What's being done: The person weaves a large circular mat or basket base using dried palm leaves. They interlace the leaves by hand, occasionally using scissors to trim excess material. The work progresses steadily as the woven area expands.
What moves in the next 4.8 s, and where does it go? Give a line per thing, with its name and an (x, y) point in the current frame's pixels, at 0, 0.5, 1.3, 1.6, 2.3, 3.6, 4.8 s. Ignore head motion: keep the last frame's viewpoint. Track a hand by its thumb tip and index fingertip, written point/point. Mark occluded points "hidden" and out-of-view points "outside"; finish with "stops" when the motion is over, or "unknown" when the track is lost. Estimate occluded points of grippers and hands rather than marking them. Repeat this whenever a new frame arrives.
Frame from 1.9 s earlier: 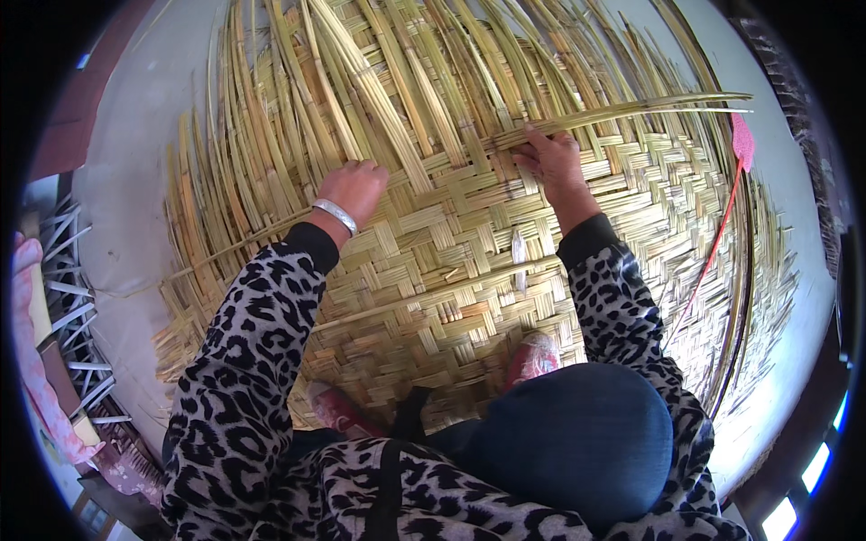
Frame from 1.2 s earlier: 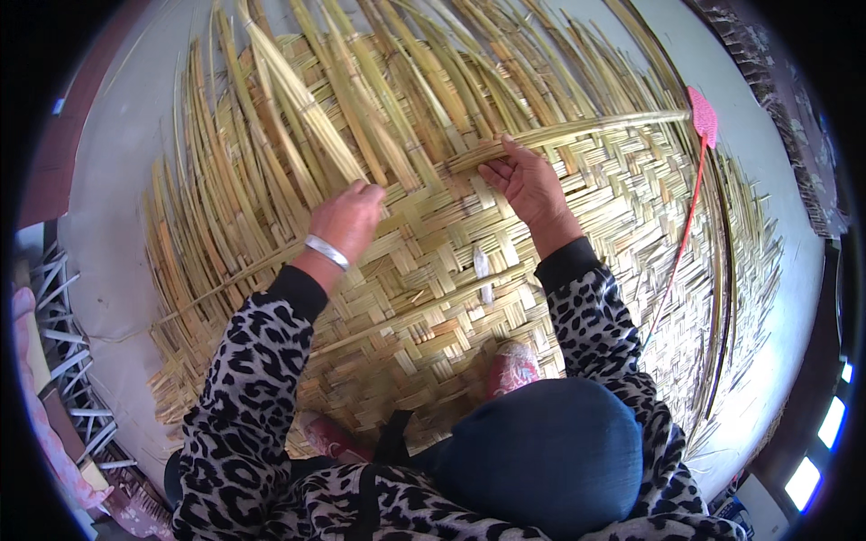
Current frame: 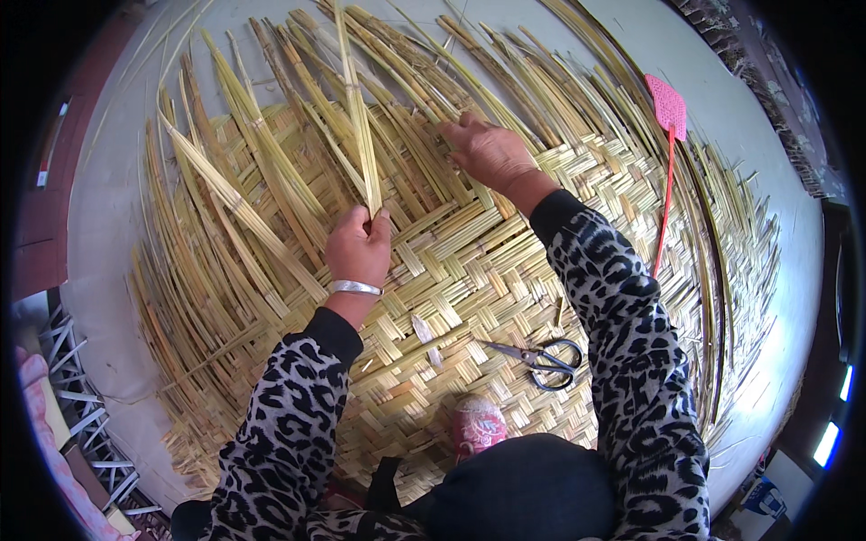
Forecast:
flat dried leaf weaving strip: (365, 149) (343, 153) (406, 167) (443, 151) (531, 149) (490, 69) (577, 128)
left hand: (386, 211)/(370, 228) (377, 215)/(365, 236) (397, 217)/(379, 224) (398, 219)/(384, 224) (493, 177)/(478, 155) (472, 158)/(461, 161) (538, 149)/(519, 143)
right hand: (458, 146)/(447, 133) (415, 145)/(429, 134) (411, 137)/(404, 136) (475, 110)/(467, 105) (581, 133)/(565, 145) (467, 112)/(465, 105) (629, 117)/(611, 127)

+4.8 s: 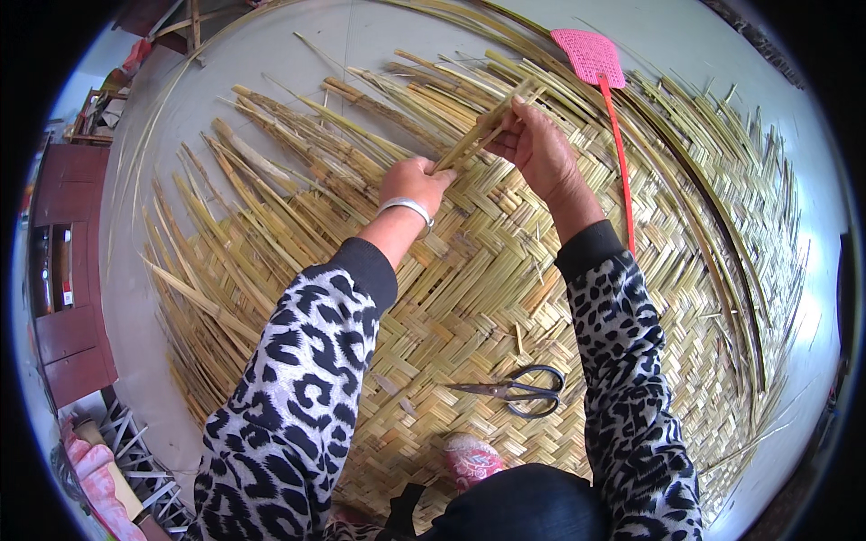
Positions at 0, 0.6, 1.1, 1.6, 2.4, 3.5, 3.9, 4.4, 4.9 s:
flat dried leaf weaving strip: (476, 137) (405, 115) (394, 112) (386, 134) (455, 117) (429, 107) (427, 101) (433, 92) (440, 106)
left hand: (451, 175)/(434, 175) (428, 159)/(414, 179) (423, 161)/(412, 178) (418, 159)/(414, 174) (442, 163)/(435, 171) (433, 159)/(424, 171) (428, 159)/(422, 172) (427, 156)/(421, 172) (435, 156)/(429, 172)
right hand: (521, 98)/(506, 119) (426, 114)/(428, 113) (421, 139)/(423, 131) (409, 108)/(417, 118) (483, 94)/(484, 89) (455, 98)/(466, 90) (457, 87)/(462, 74) (466, 75)/(470, 72) (484, 71)/(482, 69)

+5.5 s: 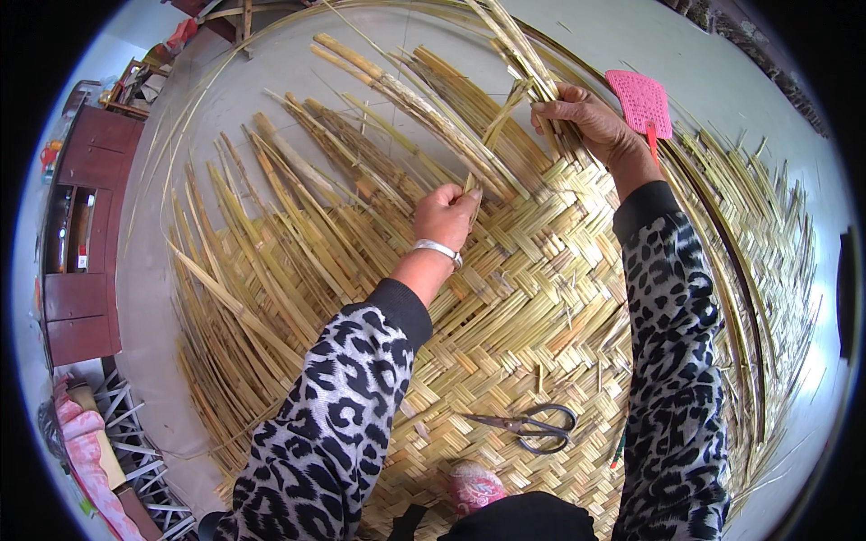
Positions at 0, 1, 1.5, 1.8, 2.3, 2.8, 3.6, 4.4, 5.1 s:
flat dried leaf weaving strip: (492, 133) (483, 137) (510, 157) (507, 166) (502, 169) (504, 172) (500, 179) (491, 200) (500, 208)
left hand: (478, 189)/(473, 205) (480, 199)/(481, 199) (487, 205)/(483, 199) (485, 197)/(483, 198) (482, 196)/(481, 195) (478, 197)/(475, 192) (479, 200)/(475, 200) (482, 226)/(468, 205) (491, 242)/(479, 216)
right hand: (539, 109)/(536, 109) (535, 115)/(534, 113) (532, 125)/(532, 110) (525, 126)/(528, 107) (527, 140)/(528, 120) (524, 142)/(525, 119) (528, 152)/(532, 122) (509, 191)/(512, 168) (521, 201)/(522, 183)

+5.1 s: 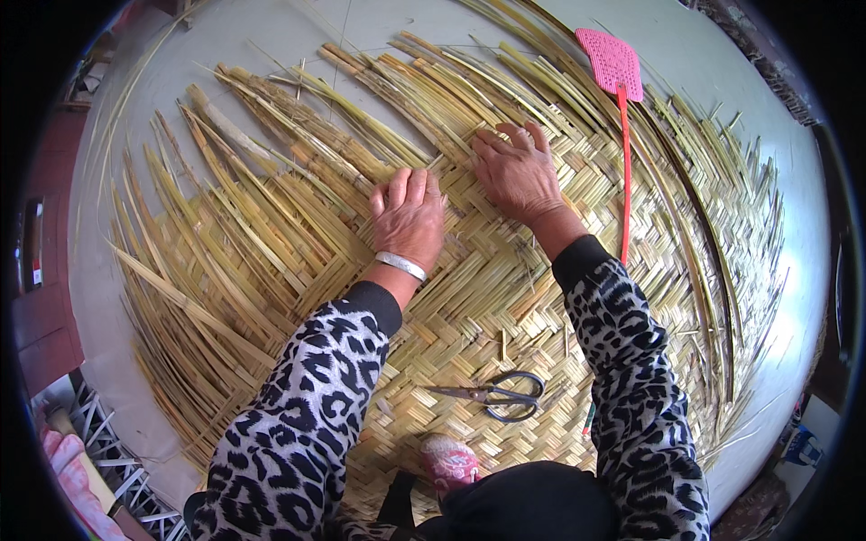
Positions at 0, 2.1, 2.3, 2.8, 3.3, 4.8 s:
black-handled scissors: (492, 395) (492, 395) (492, 395) (492, 395) (492, 395) (191, 389)
long pale dried leaf strip: hidden (223, 411) (234, 398) (220, 430) (166, 463) (200, 505)
left hand: (445, 202)/(430, 174) (211, 434)/(201, 415) (229, 426)/(218, 408) (217, 436)/(215, 431) (168, 447)/(163, 443) (210, 460)/(215, 459)
right hand: (478, 157)/(478, 138) (401, 239)/(385, 213) (353, 329)/(334, 306) (258, 397)/(248, 379) (539, 310)/(549, 283) (265, 304)/(270, 300)

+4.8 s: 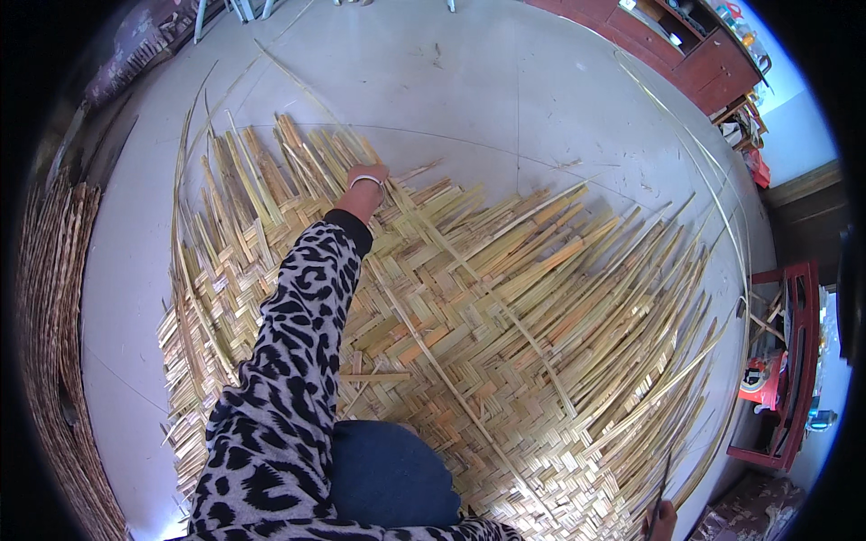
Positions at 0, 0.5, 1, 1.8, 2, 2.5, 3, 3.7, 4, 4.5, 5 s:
black-handled scissors: (662, 498) (565, 469) (556, 462) (543, 313) (539, 333) (462, 401) (456, 448) (462, 452) stops
long pale dried leaf strip: (467, 268) (467, 268) (467, 268) (467, 268) (467, 268) (467, 268) (462, 263) (495, 292) stops
thin tapered dried leaf strip: (322, 105) (320, 100) (320, 103) (671, 215) (650, 288) (538, 373) (537, 395) (537, 395) (559, 384) (537, 437) (495, 465)
left hand: (385, 170)/(380, 176) (375, 157)/(363, 163) (372, 148)/(370, 154) (488, 199)/(484, 203) (498, 263)/(494, 257) (446, 331)/(440, 331) (362, 114)/(364, 123) (495, 288)/(500, 287) (492, 286)/(493, 288) stops
right hand: (650, 509)/(651, 513) (559, 471)/(559, 474) (549, 467)/(548, 471) (504, 324)/(523, 314) (501, 331)/(515, 338) (443, 401)/(445, 419) (471, 449)/(480, 445) (593, 411)/(608, 399) (612, 401)/(626, 391) (573, 463)/(575, 468) (544, 451)/(558, 435)

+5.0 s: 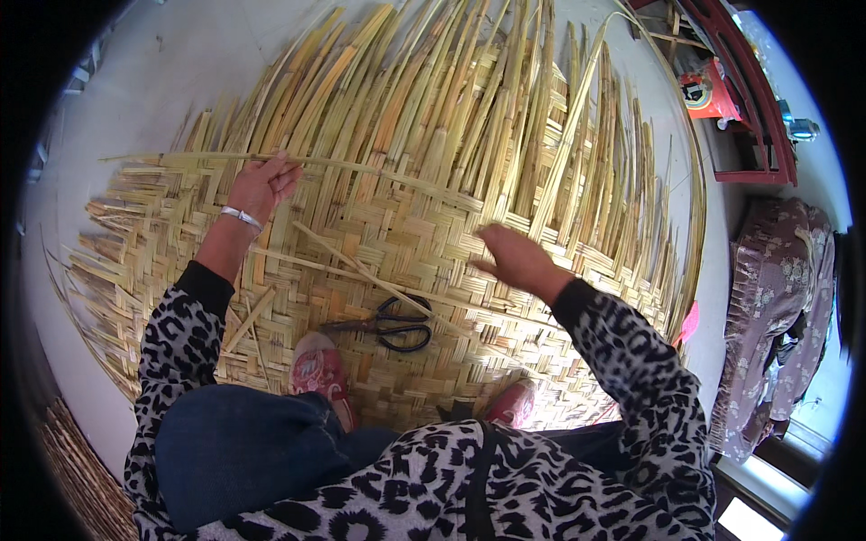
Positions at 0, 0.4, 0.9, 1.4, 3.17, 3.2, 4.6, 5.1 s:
long pale dried leaf strip: (291, 160) (281, 153) (283, 153) (291, 151) (293, 165) (290, 165) (270, 167) (273, 154)
left hand: (282, 150)/(288, 157) (301, 151)/(308, 150) (378, 162)/(380, 169) (373, 160)/(372, 170) (376, 172)/(372, 189) (376, 172)/(371, 188) (344, 159)/(345, 174) (340, 154)/(335, 173)
right hand: (471, 267)/(478, 239) (450, 204)/(454, 193) (452, 205)/(454, 192) (452, 201)/(456, 195) (444, 205)/(444, 198) (445, 206)/(445, 198) (447, 204)/(453, 193) (445, 203)/(454, 196)

